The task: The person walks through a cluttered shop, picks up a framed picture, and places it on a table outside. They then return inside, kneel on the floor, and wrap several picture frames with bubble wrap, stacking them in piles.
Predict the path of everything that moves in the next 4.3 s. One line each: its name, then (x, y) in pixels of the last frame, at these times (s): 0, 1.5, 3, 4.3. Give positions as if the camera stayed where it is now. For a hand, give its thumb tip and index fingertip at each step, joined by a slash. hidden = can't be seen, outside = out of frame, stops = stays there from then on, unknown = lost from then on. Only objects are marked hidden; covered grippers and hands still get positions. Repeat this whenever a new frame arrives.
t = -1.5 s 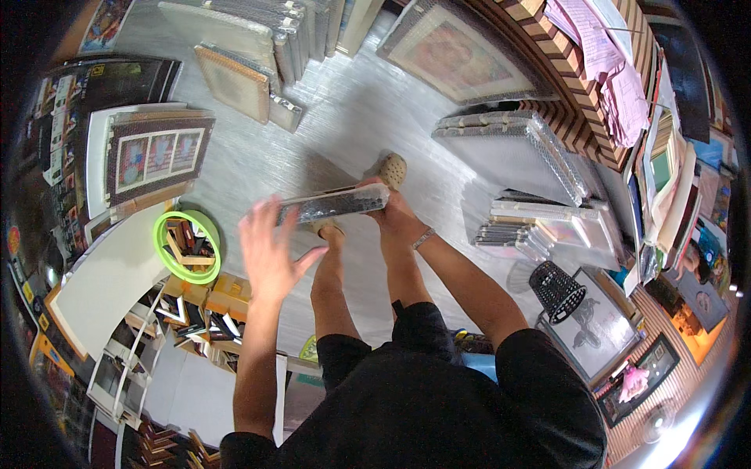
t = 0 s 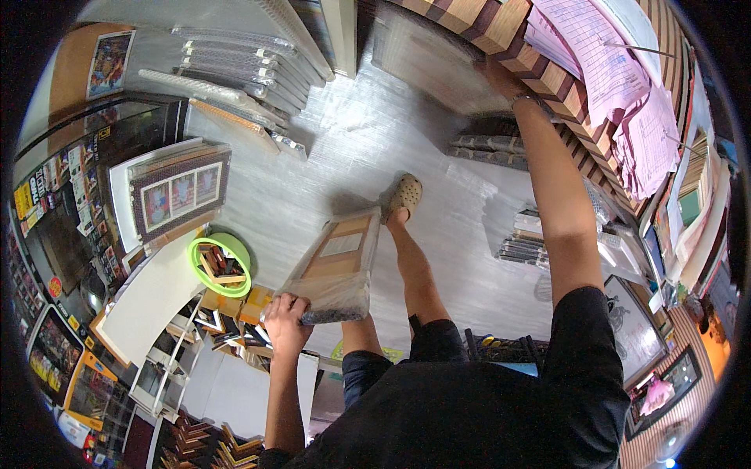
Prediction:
long narrow bubble-wrapped frame: (337, 265) (337, 262) (391, 308) (518, 256)
left hand: (306, 316)/(306, 304) (308, 310)/(304, 300) (387, 368)/(388, 361) (531, 325)/(539, 313)
right hand: (472, 64)/(479, 55) (416, 227)/(422, 219) (445, 354)/(445, 351) (436, 356)/(435, 351)

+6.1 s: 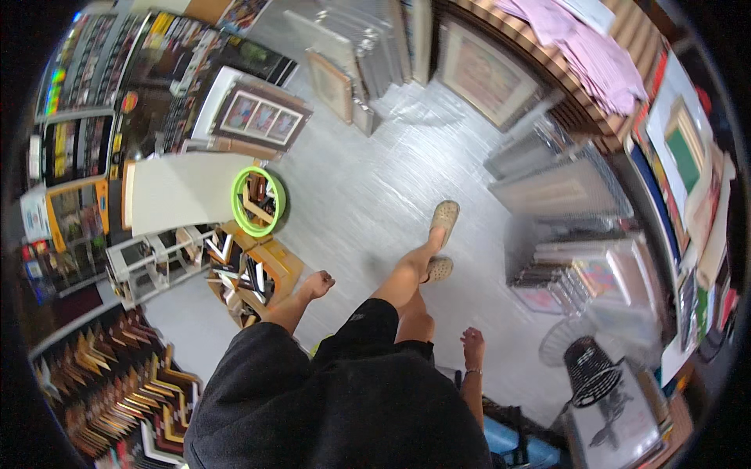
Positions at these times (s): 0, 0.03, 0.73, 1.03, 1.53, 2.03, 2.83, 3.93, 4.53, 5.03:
gold bubble-wrapped picture frame: (331, 84) (331, 84) (331, 84) (331, 84) (328, 85) (328, 84) (302, 112) stops
large white bubble-wrapped frame: (323, 41) (323, 41) (323, 41) (323, 41) (323, 41) (323, 41) (314, 66) (427, 134) (432, 145) (416, 141)
left hand: (336, 281)/(331, 278) (337, 282)/(332, 280) (309, 283)/(311, 284) (264, 230)/(265, 233) (322, 126)/(325, 127) (313, 86)/(319, 87) (297, 105)/(290, 106) stops
right hand: (468, 329)/(468, 327) (470, 330)/(470, 328) (435, 251)/(442, 248) (355, 156)/(365, 146) (331, 86)/(339, 75) (323, 77)/(337, 68) (309, 45)/(318, 33) (445, 153)/(456, 156) (450, 162)/(467, 152) (446, 161)/(437, 140)

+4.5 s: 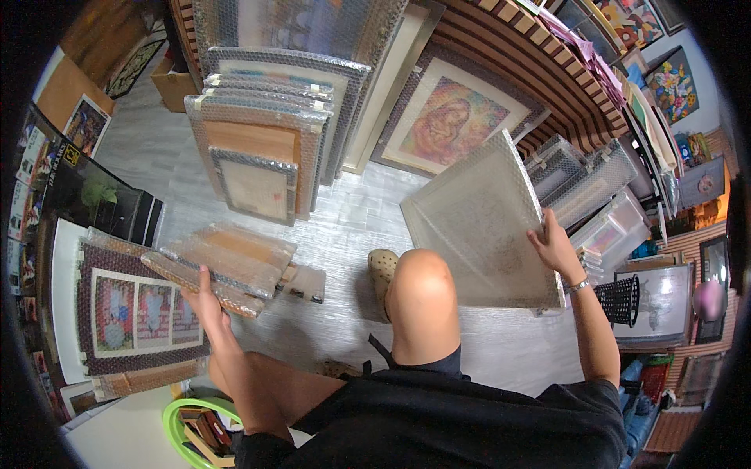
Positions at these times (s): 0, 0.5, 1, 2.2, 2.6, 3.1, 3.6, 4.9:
gold bubble-wrapped picture frame: (205, 283) (203, 285) (206, 283) (204, 291) (201, 298) (205, 292) (206, 278) (206, 283)
large white bubble-wrapped frame: (483, 229) (483, 230) (483, 213) (459, 134) (449, 122) (457, 125) (440, 138) (440, 138)
small dark bubble-wrapped frame: (302, 283) (302, 283) (302, 283) (302, 283) (302, 283) (302, 283) (302, 283) (285, 254)
bubble-wrapped portrait with blue background: (236, 258) (235, 262) (236, 268) (238, 254) (235, 252) (231, 253) (204, 276) (193, 244)
left hand: (203, 268)/(189, 272) (203, 269)/(188, 276) (202, 270)/(188, 272) (200, 277)/(189, 279) (195, 284)/(184, 284) (201, 276)/(190, 276) (205, 265)/(199, 266) (214, 277)/(200, 271)
right hand: (531, 232)/(542, 210) (548, 230)/(527, 211) (516, 179)/(508, 175) (497, 113)/(505, 97) (498, 104)/(501, 87) (502, 86)/(500, 83) (293, 228)/(290, 206) (300, 268)/(287, 242)

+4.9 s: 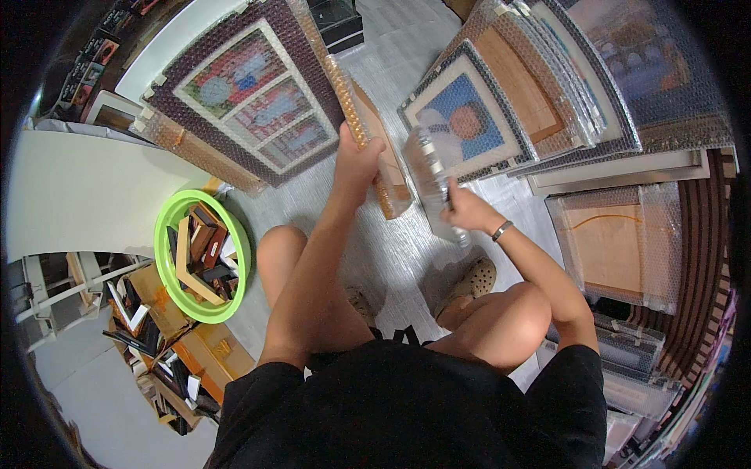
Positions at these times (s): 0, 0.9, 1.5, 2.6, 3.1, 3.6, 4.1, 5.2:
gold bubble-wrapped picture frame: (364, 138) (433, 125) (453, 126) stops
small dark bubble-wrapped frame: (438, 188) (474, 142) hidden hidden hidden hidden hidden hidden
dark three-picture frame in bubble wrap: (256, 100) (256, 100) (263, 99) (302, 214) (293, 222) stops
large black-framed portrait in bubble wrap: (197, 152) (197, 152) hidden (253, 102) (255, 141) (299, 108) (342, 175) (318, 201)
left hand: (379, 142)/(368, 124) (434, 124)/(421, 121) (228, 49)/(204, 27) (200, 93)/(177, 73) (213, 157)/(193, 151) (172, 187)/(147, 143) (268, 337)/(272, 323) (249, 347)/(252, 336)
right hand: (439, 213)/(449, 182) (480, 126)/(470, 133) (507, 127)/(521, 108) (402, 236)/(387, 188) (404, 226)/(392, 178) (438, 119)/(458, 64) (509, 144)/(520, 126) (474, 147)/(477, 120)

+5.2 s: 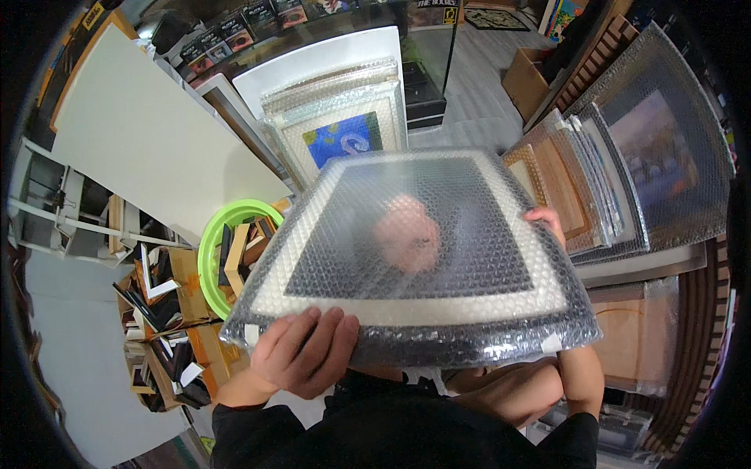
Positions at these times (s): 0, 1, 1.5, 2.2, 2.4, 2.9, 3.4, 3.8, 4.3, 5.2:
dark three-picture frame in bubble wrap: (372, 262) (372, 262) (367, 264) (412, 180) (390, 162) (376, 164) (446, 201) stops
large black-framed portrait in bubble wrap: (411, 246) (372, 167) (363, 166) (388, 99) (370, 87) hidden hidden hidden hidden hidden
left hand: (334, 336)/(349, 324) (301, 172)/(292, 147) (332, 150)/(317, 130) (333, 155)/(339, 132) (327, 127)/(324, 104) (308, 103)/(308, 81) (415, 185)/(417, 171) (411, 249)/(407, 233) (419, 254)/(407, 237) (414, 248)/(403, 232)
right hand: (520, 234)/(527, 215) (448, 265)/(461, 226) (427, 268)/(422, 263) (407, 141)/(405, 110) (428, 222)/(429, 189) (505, 382)/(523, 356) (503, 368)/(519, 352) (507, 362)/(522, 346) (523, 371)/(534, 360) (520, 364)/(531, 352)

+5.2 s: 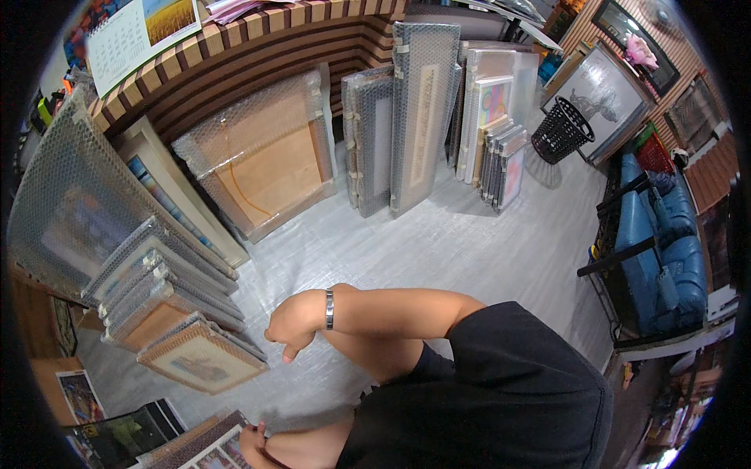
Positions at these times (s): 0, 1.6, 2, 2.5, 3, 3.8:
large white bubble-wrapped frame: (261, 155) (261, 155) (263, 158) (272, 169) (319, 261) (293, 224)
left hand: (262, 423)/(255, 430) (267, 431)/(264, 440) (268, 436)/(265, 445) (270, 439)/(268, 448) (268, 441)/(265, 449) (266, 434)/(261, 440)
right hand: (291, 361)/(283, 338) (289, 358)/(275, 337) (244, 131)/(243, 99) (267, 141)/(258, 124) (354, 293)/(351, 290) (328, 208)/(313, 200)

